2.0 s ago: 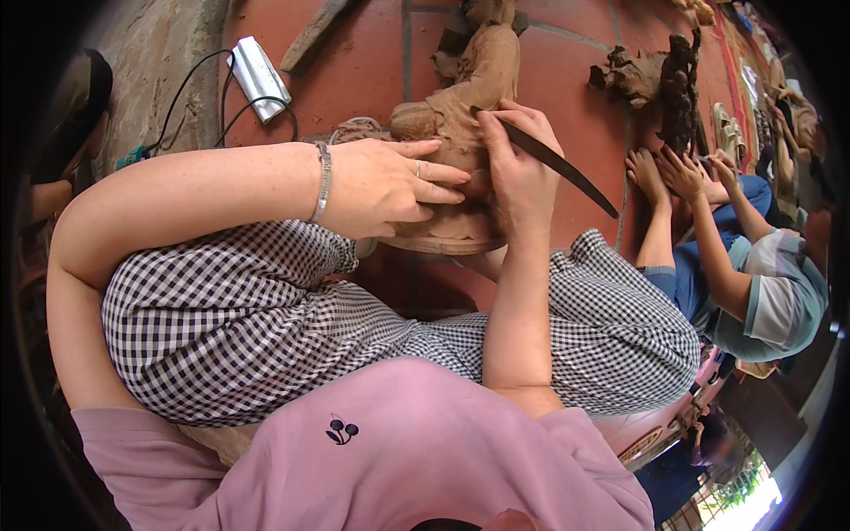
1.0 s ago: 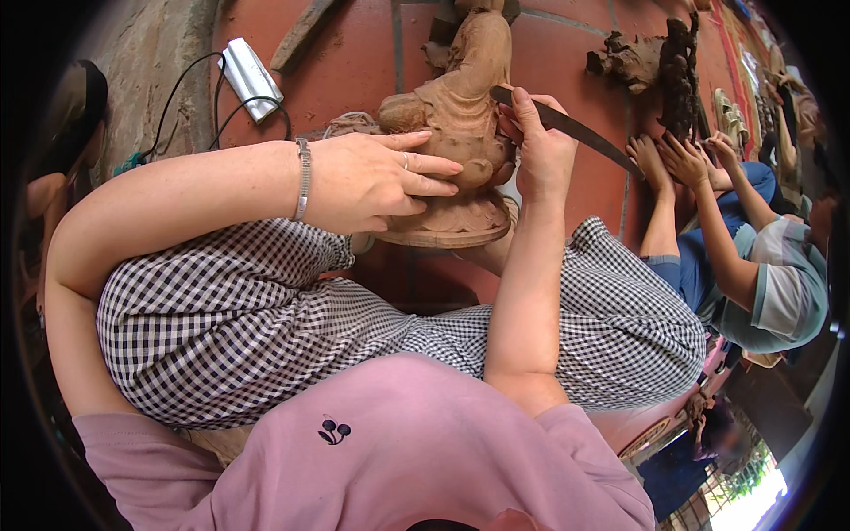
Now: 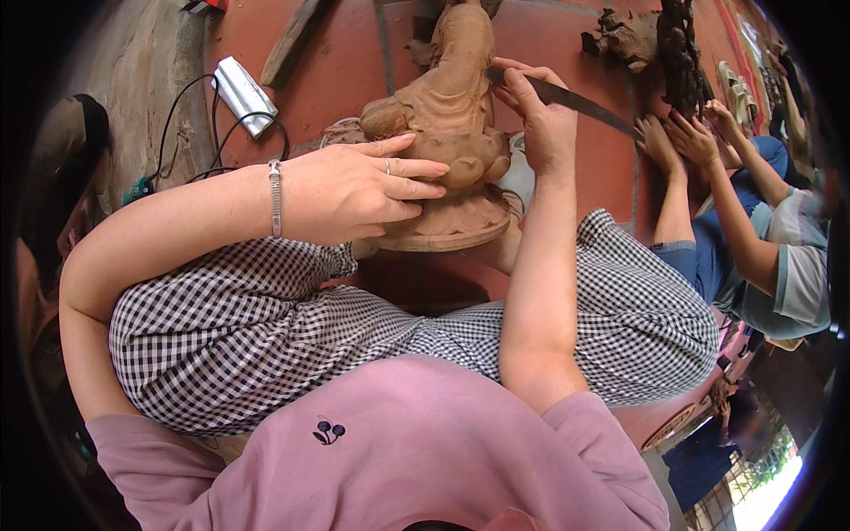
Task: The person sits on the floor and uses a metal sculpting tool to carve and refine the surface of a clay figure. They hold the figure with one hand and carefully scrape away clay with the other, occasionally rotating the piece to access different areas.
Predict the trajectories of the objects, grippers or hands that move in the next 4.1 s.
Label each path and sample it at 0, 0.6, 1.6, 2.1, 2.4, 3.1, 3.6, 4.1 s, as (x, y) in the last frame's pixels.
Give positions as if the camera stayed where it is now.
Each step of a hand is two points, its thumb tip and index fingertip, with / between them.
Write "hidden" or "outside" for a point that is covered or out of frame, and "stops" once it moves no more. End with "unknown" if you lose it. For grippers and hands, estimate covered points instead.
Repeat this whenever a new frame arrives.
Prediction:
flat metal scraping blade: (568, 98) (537, 146) (532, 154) (490, 174) (496, 176) (471, 178) (499, 129) (527, 79)
left hand: (371, 234)/(409, 217) (385, 210)/(399, 204) (377, 214)/(399, 205) (376, 212)/(401, 206) (376, 213)/(407, 207) (383, 215)/(396, 209) (397, 253)/(463, 232) (421, 261)/(454, 257)
right hand: (509, 70)/(510, 70) (493, 97)/(497, 81) (484, 109)/(487, 96) (472, 119)/(477, 99) (466, 123)/(470, 100) (461, 123)/(463, 104) outside (496, 132)/(507, 115)

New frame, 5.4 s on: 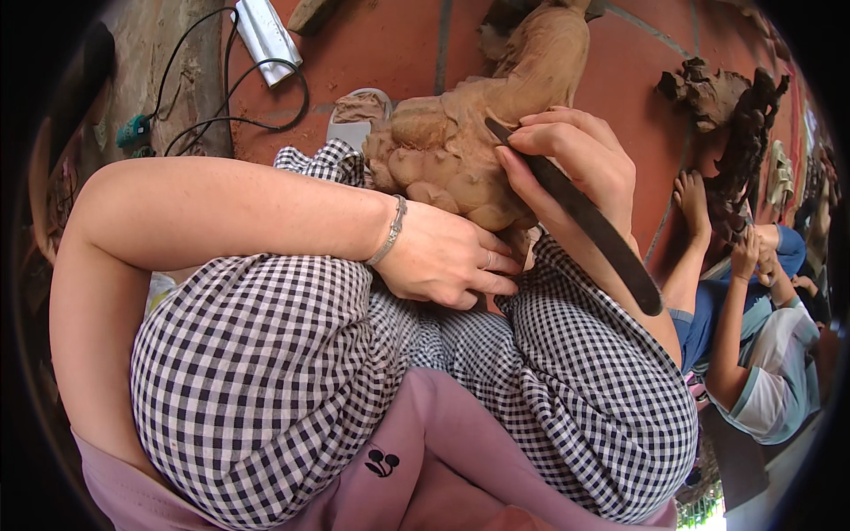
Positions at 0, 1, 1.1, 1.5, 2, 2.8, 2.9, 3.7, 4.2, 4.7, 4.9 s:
flat metal scraping blade: (579, 210) (586, 212) (599, 219) (607, 226) (603, 217) (595, 216) (609, 212) (625, 195) (609, 190) (623, 174) (625, 166)
right hand: (512, 151)/(528, 146) (515, 150)/(530, 151) (523, 160)/(538, 160) (526, 159)/(538, 160) (532, 163)/(544, 161) (531, 160)/(538, 154) (537, 160)/(542, 151) (535, 158)/(547, 147) (530, 157)/(536, 144) (548, 151)/(557, 152) (553, 142)/(557, 140)

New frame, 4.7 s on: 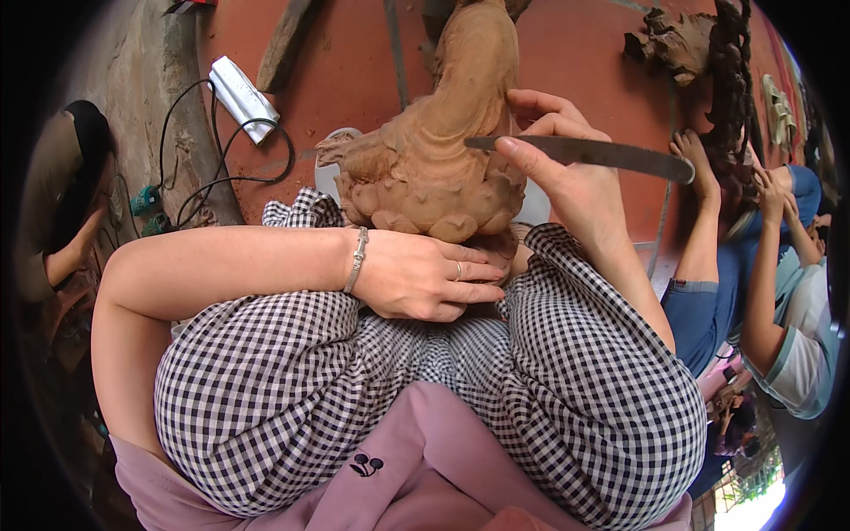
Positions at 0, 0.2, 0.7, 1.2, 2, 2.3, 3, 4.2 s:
flat metal scraping blade: (584, 151) (585, 142) (596, 153) (599, 147) (620, 150) (612, 121) (481, 250) (496, 277)
left hand: (431, 316)/(450, 298) (428, 316)/(448, 300) (426, 313)/(449, 299) (428, 315)/(449, 301) (435, 317)/(450, 301) (446, 314)/(466, 303) (517, 332)/(492, 297) (534, 339)/(490, 306)
right hand: (499, 150)/(513, 147) (500, 139)/(509, 136) (511, 127)/(510, 135) (512, 139)/(514, 146) (542, 121)/(550, 138) (522, 151)/(522, 147) (491, 200)/(486, 162) (491, 216)/(480, 174)

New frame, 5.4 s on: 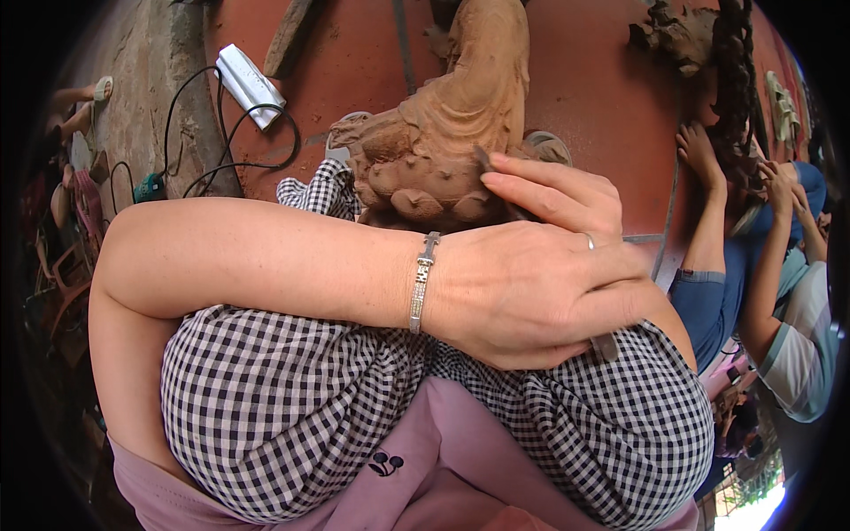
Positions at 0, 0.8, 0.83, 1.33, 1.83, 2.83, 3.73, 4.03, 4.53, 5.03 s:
flat metal scraping blade: (545, 252) (589, 126) (588, 125) (598, 121) (595, 66) (595, 67) (589, 121) (596, 127) (577, 118) (594, 117)
left hand: (595, 339)/(625, 313) (469, 300)/(481, 288) stops
right hand: (520, 209)/(503, 170) (509, 151)/(519, 134) (509, 151)/(519, 133) (518, 151)/(516, 131) (522, 129)/(519, 113) (526, 126)/(519, 112) (512, 133)/(517, 124) (497, 143)/(511, 138) (494, 134)/(506, 135) (507, 138)/(515, 139)

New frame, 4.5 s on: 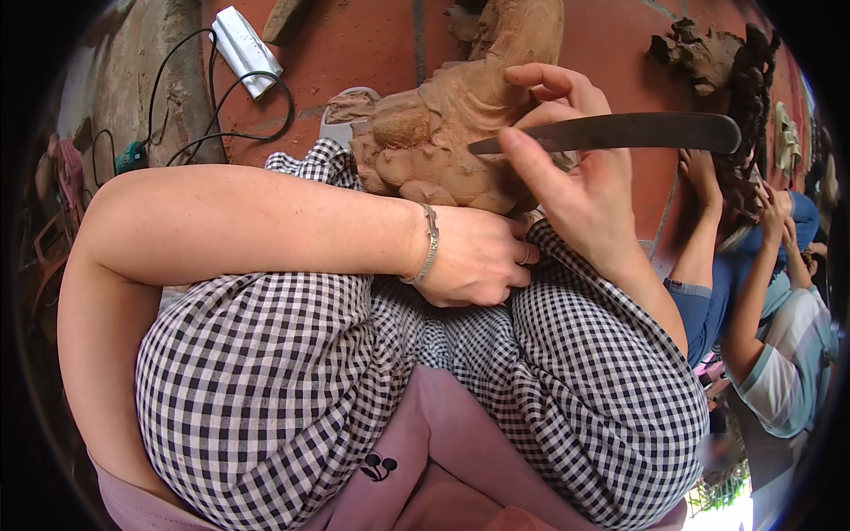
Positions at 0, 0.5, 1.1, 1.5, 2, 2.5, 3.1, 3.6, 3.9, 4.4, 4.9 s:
flat metal scraping blade: (608, 131) (626, 134) (583, 197) (582, 205) (597, 223) (589, 209) (611, 215) (597, 194) (624, 206) (613, 175) (663, 150)
right hand: (521, 133)/(532, 134) (533, 138)/(540, 140) (495, 148)/(506, 132) (498, 148)/(510, 142) (510, 161)/(522, 156) (493, 154)/(506, 147) (523, 162)/(526, 150) (514, 158)/(517, 144) (533, 164)/(542, 152) (524, 150)/(526, 130) (577, 111)/(565, 128)

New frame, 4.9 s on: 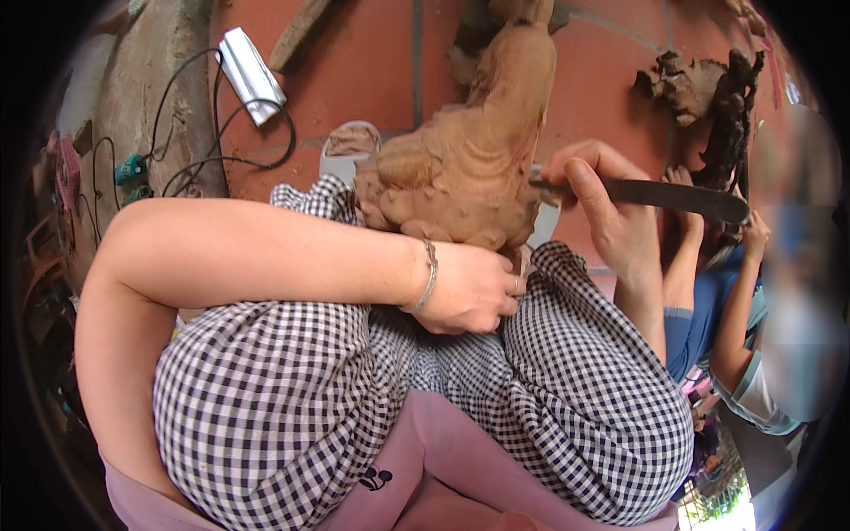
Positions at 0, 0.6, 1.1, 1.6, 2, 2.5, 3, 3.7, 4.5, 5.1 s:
brown carved figure on lotus base: (473, 154) (491, 141) (503, 136) (485, 142) (512, 142) (461, 151) (466, 140) (489, 144) (467, 142) (467, 147)
flat metal scraping blade: (644, 192) (603, 142) (605, 158) (606, 172) (551, 128) (438, 64) (311, 44) (261, 45) (262, 43) (254, 42)
folded white paper tool wrapper: (252, 76) (252, 76) (252, 76) (252, 76) (252, 76) (252, 76) (262, 72) (279, 54) (269, 49) (264, 51)
left hand: (455, 324)/(471, 313) (473, 291)/(492, 294) (460, 262)/(486, 263) (486, 273)/(502, 270) (525, 262)/(541, 239) (464, 87)/(519, 92) (266, 57)/(240, 72) (270, 57)/(263, 63) (256, 57)/(249, 49) (272, 69)/(258, 62)
right hand: (566, 158)/(555, 172) (549, 176)/(540, 177) (570, 173)/(563, 174) (559, 185)/(558, 193) (548, 202)/(567, 188) (481, 174)/(486, 159) (499, 139)/(498, 126) (476, 136)/(485, 126) (502, 136)/(498, 125) (506, 139)/(498, 127)

